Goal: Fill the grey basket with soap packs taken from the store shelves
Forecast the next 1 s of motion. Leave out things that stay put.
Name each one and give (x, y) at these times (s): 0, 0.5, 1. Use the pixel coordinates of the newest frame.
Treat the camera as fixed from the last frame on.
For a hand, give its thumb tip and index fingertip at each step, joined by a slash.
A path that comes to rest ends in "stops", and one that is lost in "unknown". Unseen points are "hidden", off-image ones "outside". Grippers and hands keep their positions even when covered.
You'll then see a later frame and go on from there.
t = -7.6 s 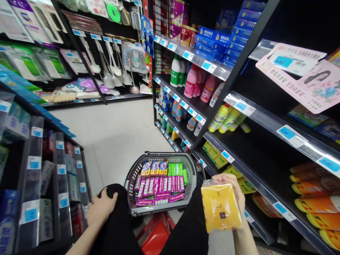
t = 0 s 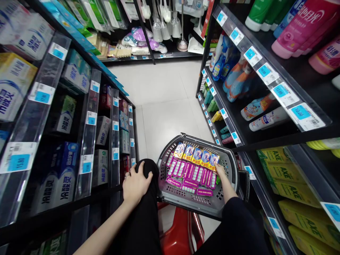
left hand: (149, 171)/(142, 162) (166, 172)/(170, 164) (180, 154)/(175, 152)

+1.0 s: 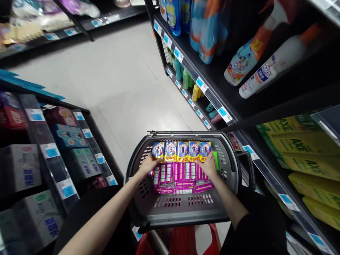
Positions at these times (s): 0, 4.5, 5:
yellow soap pack: (205, 151) (205, 159) (205, 159)

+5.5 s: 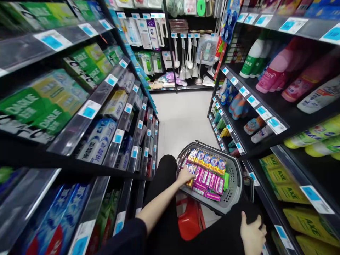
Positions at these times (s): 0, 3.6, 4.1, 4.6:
yellow soap pack: (191, 174) hidden (217, 171) (217, 171)

